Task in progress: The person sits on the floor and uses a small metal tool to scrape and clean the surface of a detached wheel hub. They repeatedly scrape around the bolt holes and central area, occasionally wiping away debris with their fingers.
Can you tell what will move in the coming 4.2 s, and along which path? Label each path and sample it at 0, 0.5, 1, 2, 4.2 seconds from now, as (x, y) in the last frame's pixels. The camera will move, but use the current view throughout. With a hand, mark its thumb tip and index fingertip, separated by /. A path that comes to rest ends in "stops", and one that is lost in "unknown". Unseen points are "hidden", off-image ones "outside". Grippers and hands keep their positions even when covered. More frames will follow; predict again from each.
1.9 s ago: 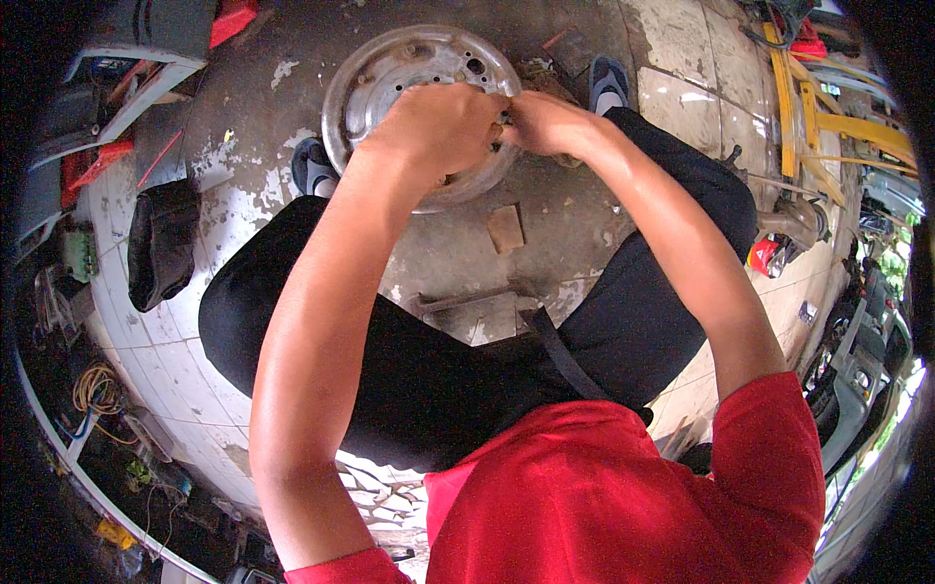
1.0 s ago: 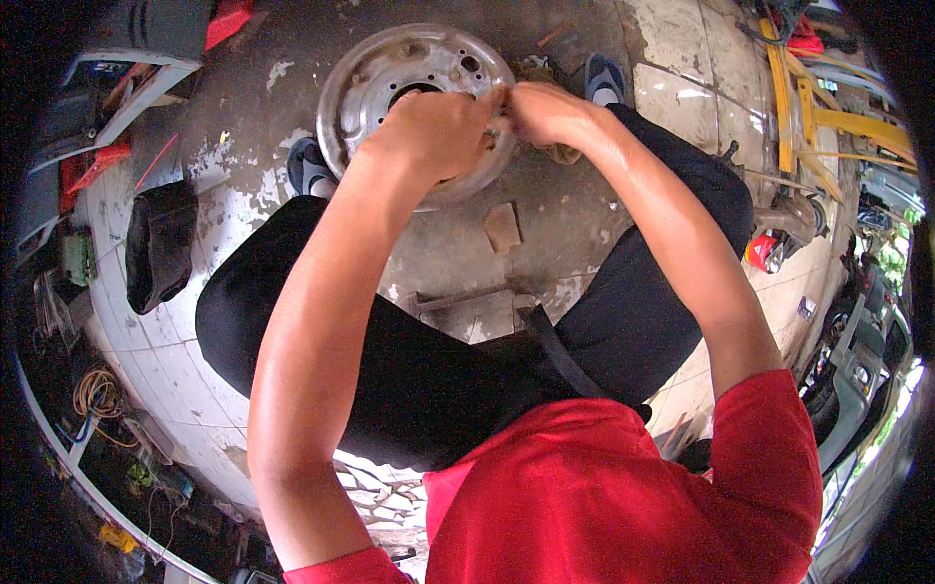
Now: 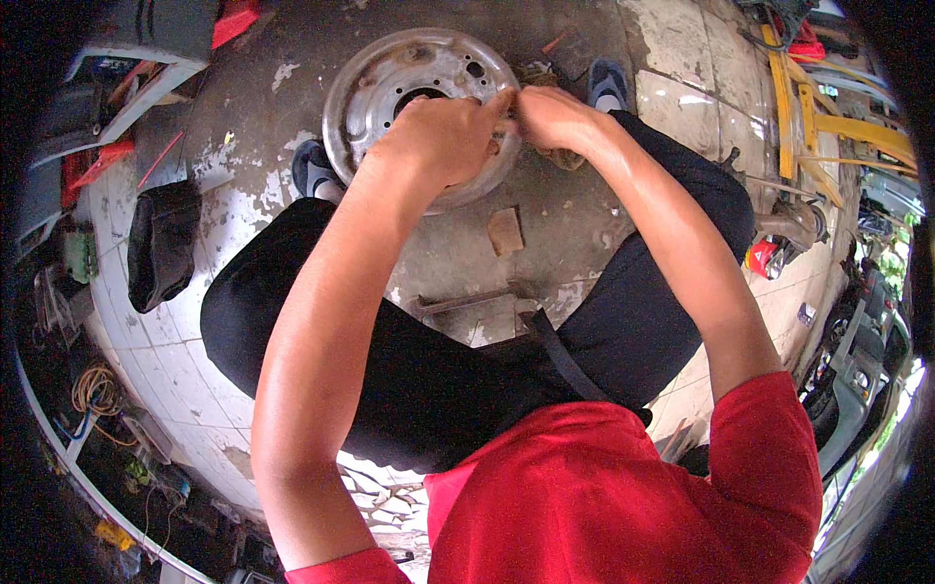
small thin metal scraper: hidden hidden hidden (513, 94) (517, 113)

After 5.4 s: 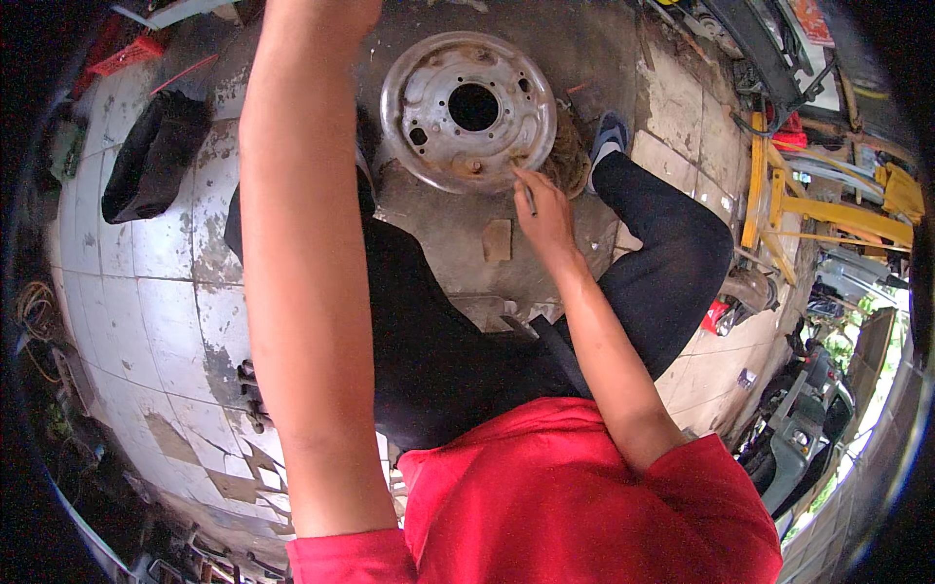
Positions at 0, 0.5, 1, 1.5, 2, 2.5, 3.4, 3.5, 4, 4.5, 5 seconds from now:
small thin metal scraper: (527, 194) (527, 195) (524, 195) (538, 202) (523, 185) (528, 197) (533, 198) (535, 195) (514, 208) (524, 196) (530, 188)
right hand: (516, 187)/(514, 171) (517, 182)/(518, 176) (518, 182)/(518, 173) (528, 188)/(525, 180) (513, 176)/(515, 168) (519, 185)/(520, 175) (524, 185)/(524, 175) (527, 185)/(528, 176) (507, 202)/(505, 196) (517, 181)/(516, 200) (515, 168)/(515, 198)

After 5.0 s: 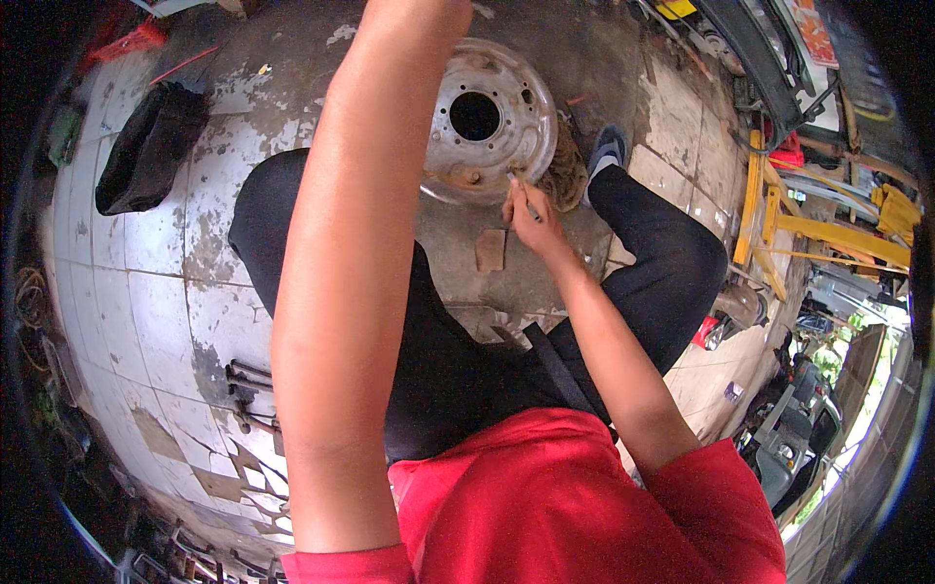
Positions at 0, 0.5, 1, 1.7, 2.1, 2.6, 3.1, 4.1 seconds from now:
small thin metal scraper: (527, 203) (520, 219) (524, 200) (526, 216) (523, 216) (521, 200) (512, 201) (500, 230)
right hand: (513, 182)/(511, 212) (514, 202)/(511, 221) (512, 182)/(508, 208) (514, 200)/(511, 215) (513, 200)/(510, 214) (507, 188)/(501, 198) (503, 187)/(499, 202) (496, 208)/(492, 223)

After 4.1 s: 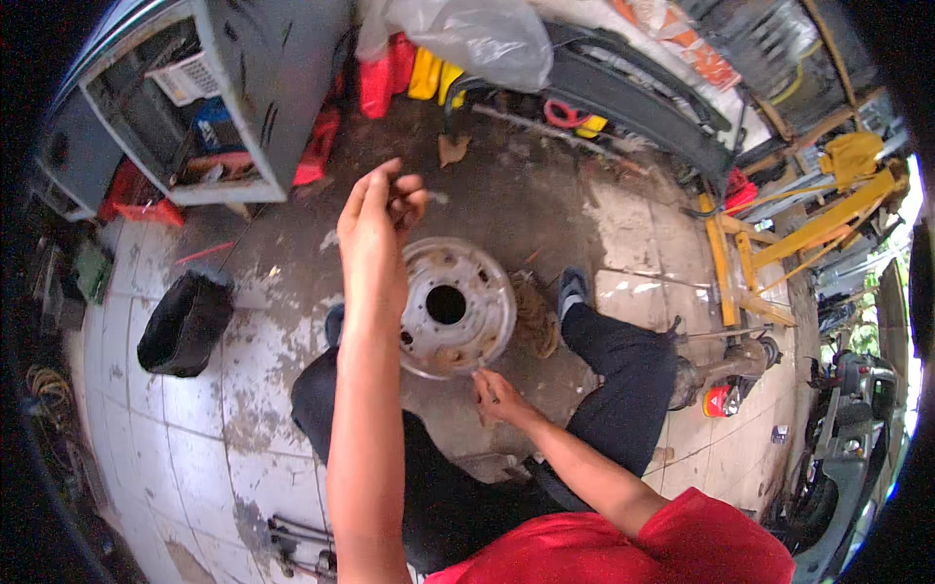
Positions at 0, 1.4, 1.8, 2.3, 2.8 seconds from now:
small thin metal scraper: (488, 388) (497, 365) (496, 369) (494, 357) (490, 369)
left hand: (378, 173)/(396, 166) (385, 154)/(410, 147) (392, 155)/(417, 150) (384, 157)/(408, 151) (362, 168)/(378, 157)
right hand: (480, 372)/(481, 384) (485, 353)/(484, 369) (482, 359)/(482, 371) (483, 348)/(481, 363) (477, 354)/(475, 368)

